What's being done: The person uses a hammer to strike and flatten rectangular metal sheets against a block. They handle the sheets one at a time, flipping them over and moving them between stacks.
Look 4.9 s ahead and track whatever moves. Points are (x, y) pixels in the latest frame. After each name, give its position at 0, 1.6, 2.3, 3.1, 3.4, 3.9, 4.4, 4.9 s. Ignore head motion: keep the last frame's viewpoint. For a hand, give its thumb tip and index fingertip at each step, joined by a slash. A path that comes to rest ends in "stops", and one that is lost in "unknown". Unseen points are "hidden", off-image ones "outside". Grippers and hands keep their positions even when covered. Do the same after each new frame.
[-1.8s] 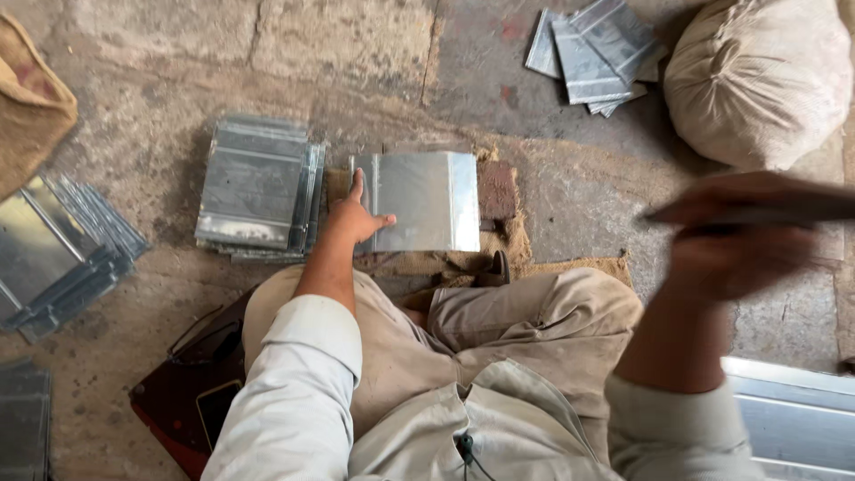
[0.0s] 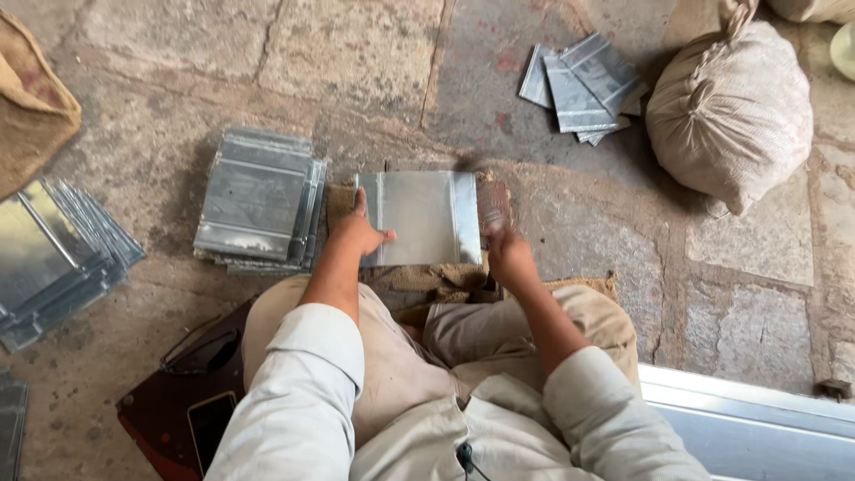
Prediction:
hammer: (484, 200) (551, 137) (660, 108) (770, 176) (477, 228) (751, 243) (703, 121) (499, 194)
left hand: (395, 238)/(354, 187) (391, 234)/(359, 182) (388, 235)/(357, 183) (393, 231)/(358, 182) (391, 230)/(354, 183) (386, 228)/(352, 182) (379, 224)/(349, 181) (379, 223)/(350, 181)
right hand: (504, 214)/(501, 230) (550, 186)/(545, 208) (631, 188)/(608, 201) (690, 218)/(657, 201) (502, 234)/(496, 246) (660, 254)/(628, 224) (645, 204)/(628, 203) (507, 230)/(505, 243)

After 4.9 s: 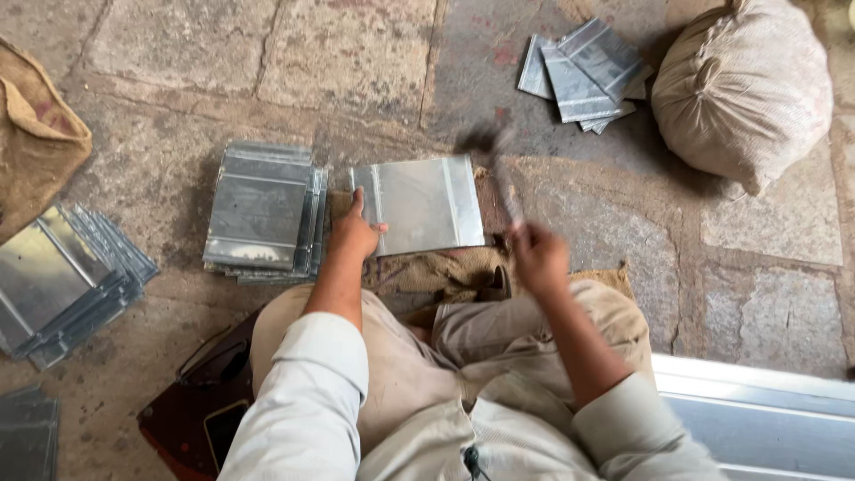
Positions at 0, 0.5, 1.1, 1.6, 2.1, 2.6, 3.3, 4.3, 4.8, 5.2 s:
hammer: (505, 187) (575, 222) (786, 270) (759, 98) (501, 201) (510, 231) (489, 237) (487, 240) (490, 241) (498, 233)
right hand: (515, 223)/(514, 236) (551, 254)/(538, 239) (669, 237)/(646, 229) (695, 194)/(675, 190) (512, 240)/(513, 246) (522, 265)/(517, 266) (492, 278)/(501, 272) (488, 270)/(494, 268) (492, 267)/(500, 257) (501, 263)/(511, 249)

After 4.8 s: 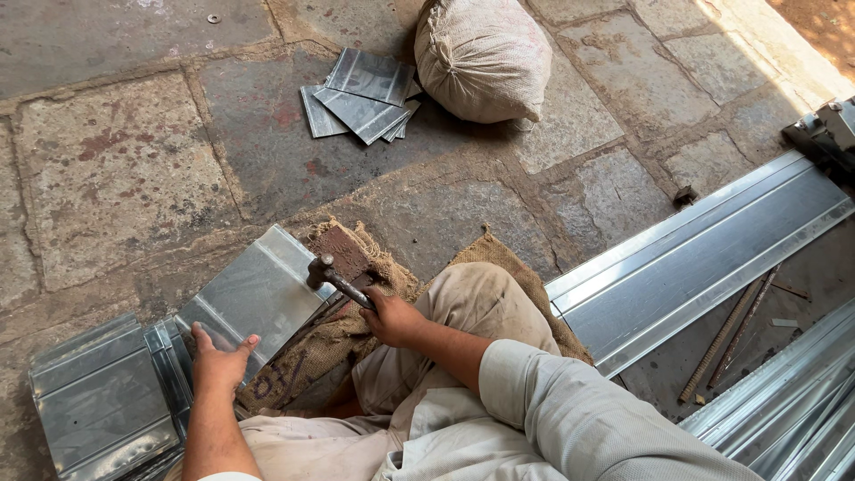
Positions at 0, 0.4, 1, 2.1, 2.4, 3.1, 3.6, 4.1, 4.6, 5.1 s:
hammer: (347, 290) (348, 279) (408, 232) (339, 168) (340, 289) (330, 307) (436, 229) (372, 215) (344, 293) (370, 211)
left hand: (258, 336)/(189, 324) (262, 333)/(197, 315) (262, 336)/(204, 316) (246, 338)/(180, 324) (243, 340)/(178, 322) (238, 338)/(170, 322) (237, 337)/(171, 323) (233, 335)/(174, 322) (231, 334)/(157, 337) (237, 336)/(184, 338)
right hand: (363, 311)/(366, 297) (365, 304)/(370, 285) (370, 272)/(364, 250) (376, 222)/(363, 218) (349, 305)/(354, 301) (351, 322)/(356, 319) (402, 273)/(387, 259) (382, 269)/(371, 267) (369, 313)/(370, 304) (393, 253)/(375, 245)

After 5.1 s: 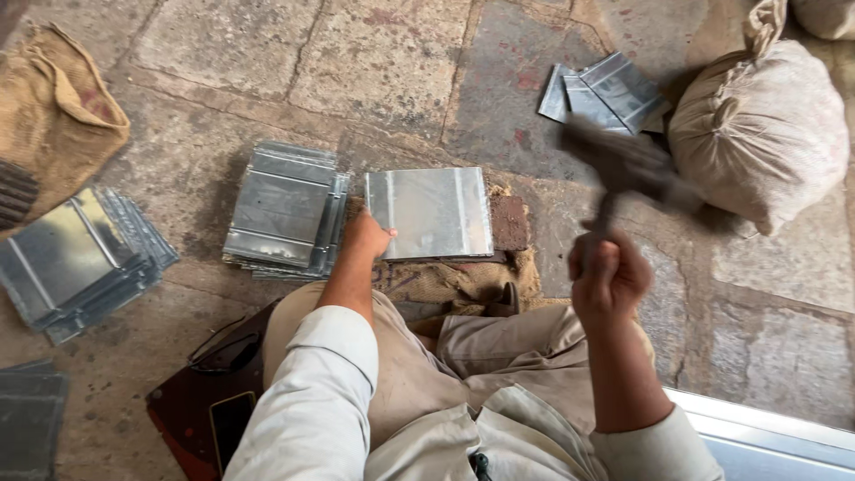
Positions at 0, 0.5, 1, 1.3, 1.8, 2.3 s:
hammer: (607, 207) (521, 209) (517, 213) (495, 233) (506, 236) (516, 266)
rectangular ridged metal sheet: (427, 212) (428, 212) (428, 211) (426, 219) (418, 216) (429, 231)
left hand: (395, 231)/(360, 206) (395, 231)/(364, 209) (393, 232)/(363, 208) (393, 233)/(359, 207) (377, 229)/(361, 214) (377, 211)/(381, 206)
right hand: (602, 256)/(583, 238) (528, 248)/(525, 253) (517, 249)/(514, 257) (503, 256)/(506, 257) (510, 261)/(509, 268) (504, 287)/(507, 293)

